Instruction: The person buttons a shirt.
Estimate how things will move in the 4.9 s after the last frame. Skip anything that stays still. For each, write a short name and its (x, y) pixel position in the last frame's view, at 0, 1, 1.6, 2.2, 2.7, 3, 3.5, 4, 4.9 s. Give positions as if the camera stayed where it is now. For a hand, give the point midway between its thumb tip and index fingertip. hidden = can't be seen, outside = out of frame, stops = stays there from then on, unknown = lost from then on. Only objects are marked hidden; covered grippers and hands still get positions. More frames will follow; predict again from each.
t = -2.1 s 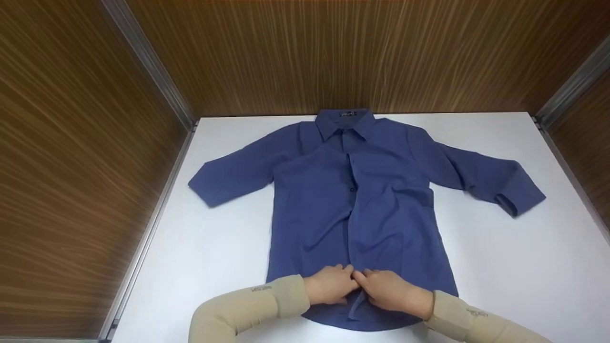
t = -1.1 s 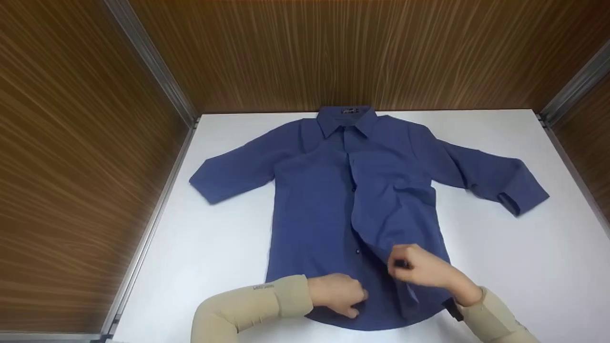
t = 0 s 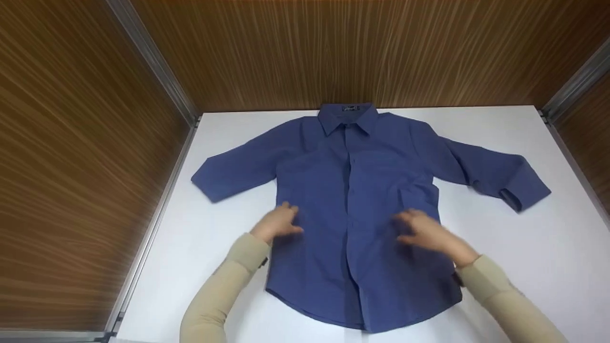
left hand: (306, 221) (294, 208) (294, 207) (294, 208) (294, 208) (294, 210) (315, 196) (317, 199) unknown
right hand: (399, 228) (421, 213) (420, 212) (420, 212) (420, 212) (420, 213) (399, 194) (396, 198) unknown

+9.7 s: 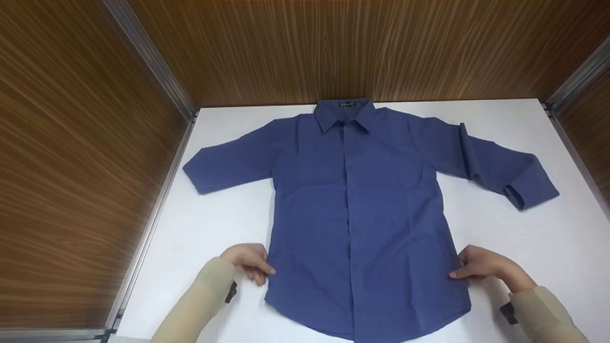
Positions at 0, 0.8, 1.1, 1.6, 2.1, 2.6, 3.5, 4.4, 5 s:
left hand: (275, 271) (267, 282) (264, 283) (277, 252) (285, 195) (275, 195) (279, 180) (341, 184) (354, 185)
right hand: (463, 271) (472, 290) (474, 290) (458, 247) (445, 204) (448, 199) (435, 175) (360, 187) (359, 177)

